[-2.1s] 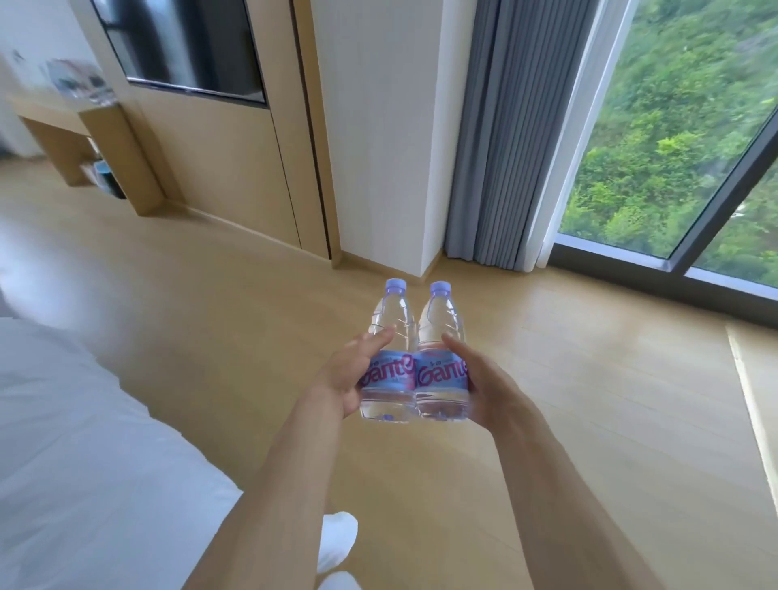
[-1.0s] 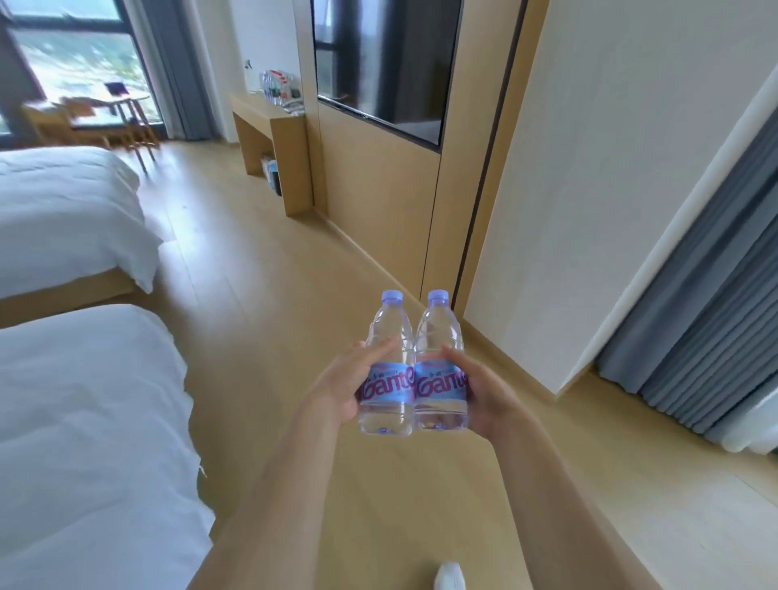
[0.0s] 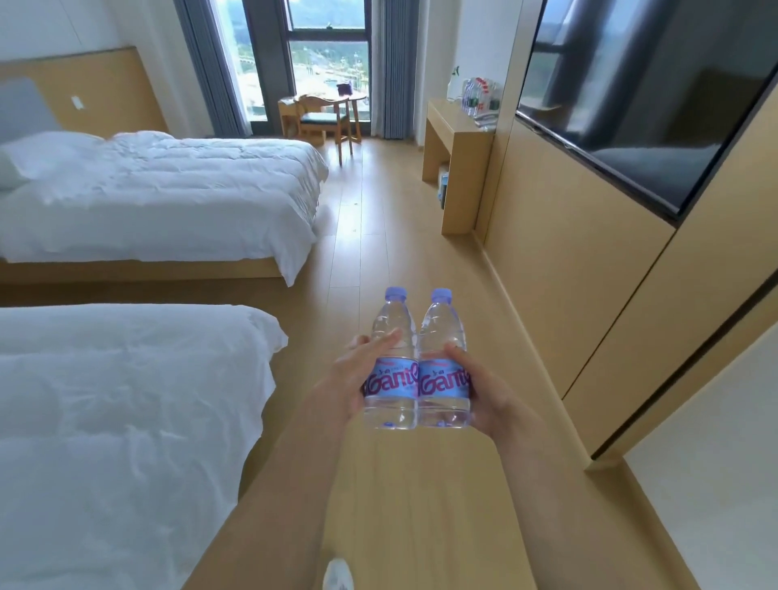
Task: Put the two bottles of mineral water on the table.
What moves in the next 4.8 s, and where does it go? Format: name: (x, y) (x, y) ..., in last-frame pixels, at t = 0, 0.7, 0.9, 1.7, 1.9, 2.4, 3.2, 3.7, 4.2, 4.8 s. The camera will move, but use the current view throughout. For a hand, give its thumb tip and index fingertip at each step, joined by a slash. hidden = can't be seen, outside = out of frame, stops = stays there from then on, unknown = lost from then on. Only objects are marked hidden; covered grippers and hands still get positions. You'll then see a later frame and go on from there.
Ganten water bottle with purple cap: (391, 361) (368, 238) (360, 227) (367, 169) (368, 161) (360, 140) (358, 113) (359, 106) (364, 107) (385, 102)
Ganten water bottle with purple cap: (444, 361) (401, 238) (392, 228) (389, 170) (389, 159) (378, 140) (373, 113) (372, 109) (376, 109) (394, 104)
left hand: (406, 336)/(391, 345) (375, 218)/(371, 231) (366, 208)/(363, 221) (374, 155)/(368, 164) (375, 145)/(370, 157) (365, 126)/(364, 137) (363, 101)/(362, 111) (364, 95)/(362, 105) (369, 98)/(368, 107) (389, 94)/(388, 102)
right hand: (439, 347)/(422, 360) (397, 224)/(392, 242) (387, 214)/(384, 232) (385, 161)/(384, 173) (385, 149)/(382, 162) (371, 128)/(373, 142) (369, 106)/(368, 115) (368, 101)/(367, 110) (373, 103)/(372, 111) (392, 98)/(392, 106)

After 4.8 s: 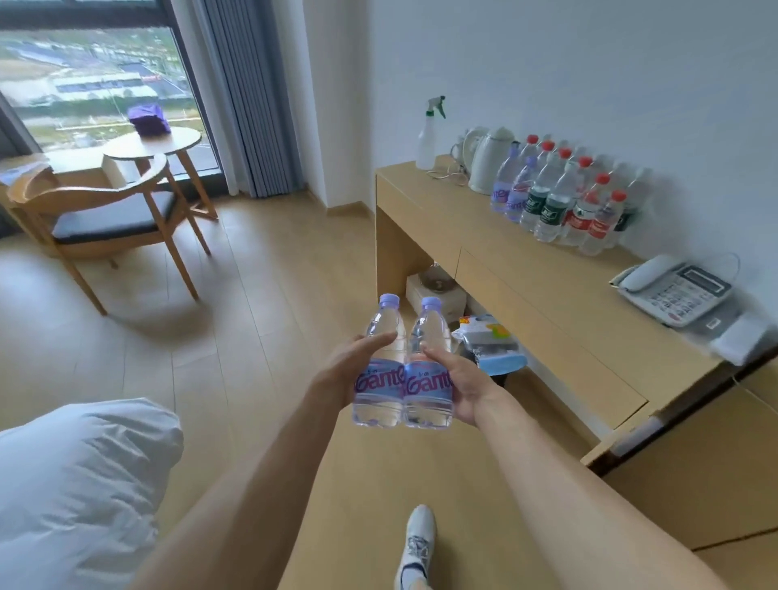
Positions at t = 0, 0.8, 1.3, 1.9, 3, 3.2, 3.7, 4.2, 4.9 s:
Ganten water bottle with purple cap: (382, 364) (450, 238) (514, 225) (540, 216) (552, 226) (555, 228) (552, 222) (566, 217) (569, 216)
Ganten water bottle with purple cap: (429, 366) (485, 242) (543, 231) (559, 227) (574, 234) (577, 237) (574, 227) (577, 226) (596, 224)
left hand: (400, 337)/(389, 345) (472, 213)/(465, 225) (535, 204)/(527, 213) (556, 196)/(559, 205) (545, 222)/(559, 210) (548, 225)/(561, 212) (559, 208)/(575, 196) (574, 204)/(578, 193) (585, 198)/(583, 191)
right hand: (418, 348)/(408, 361) (477, 227)/(470, 240) (540, 215)/(539, 225) (554, 212)/(563, 225) (557, 238)/(580, 230) (560, 241)/(584, 236) (575, 221)/(591, 215) (580, 221)/(594, 216) (598, 219)/(618, 213)

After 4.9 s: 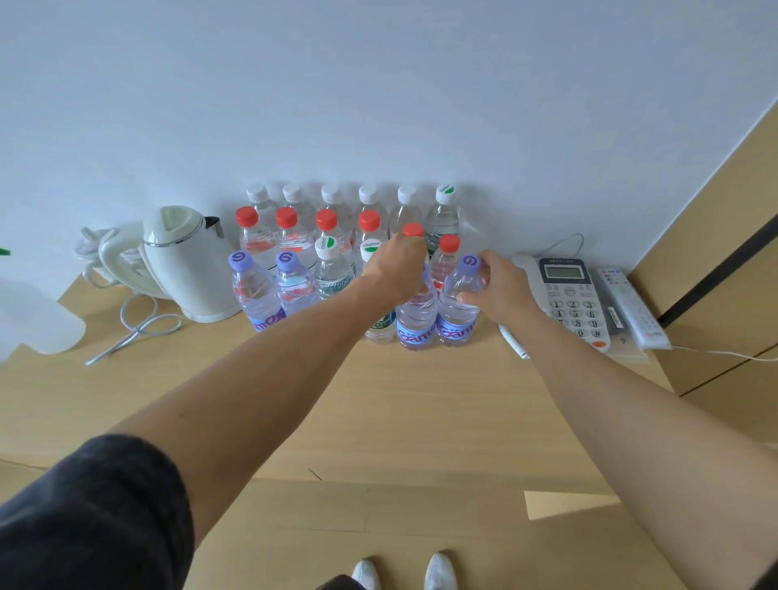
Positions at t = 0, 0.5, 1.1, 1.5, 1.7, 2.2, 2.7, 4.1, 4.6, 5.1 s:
Ganten water bottle with purple cap: (459, 303) (459, 308) (460, 308) (461, 310) (461, 309) (455, 312) (450, 314) stops
left hand: (425, 282)/(410, 270) (423, 282)/(410, 271) (425, 285)/(411, 269) (418, 269)/(410, 266) (421, 277)/(409, 268) (363, 241)/(366, 222) (249, 272)/(254, 248) (300, 286)/(305, 255) (290, 277)/(295, 258) (331, 277)/(333, 234)
right hand: (458, 295)/(471, 271) (459, 303)/(472, 278) (459, 300)/(474, 280) (462, 299)/(472, 275) (459, 301)/(470, 273) (425, 273)/(424, 240) (418, 283)/(412, 258) stops

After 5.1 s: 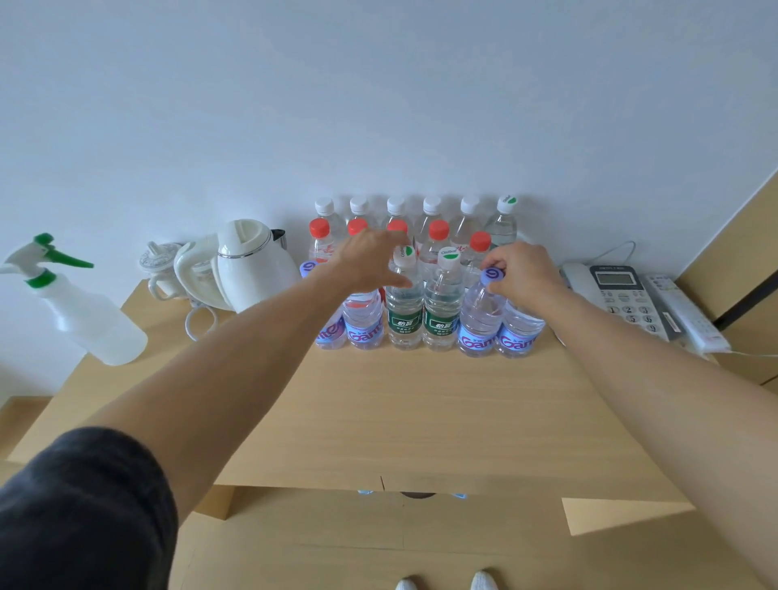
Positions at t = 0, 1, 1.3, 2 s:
left hand: (408, 284)/(406, 243) (423, 274)/(422, 237) (452, 274)/(449, 249) (445, 274)/(448, 247)

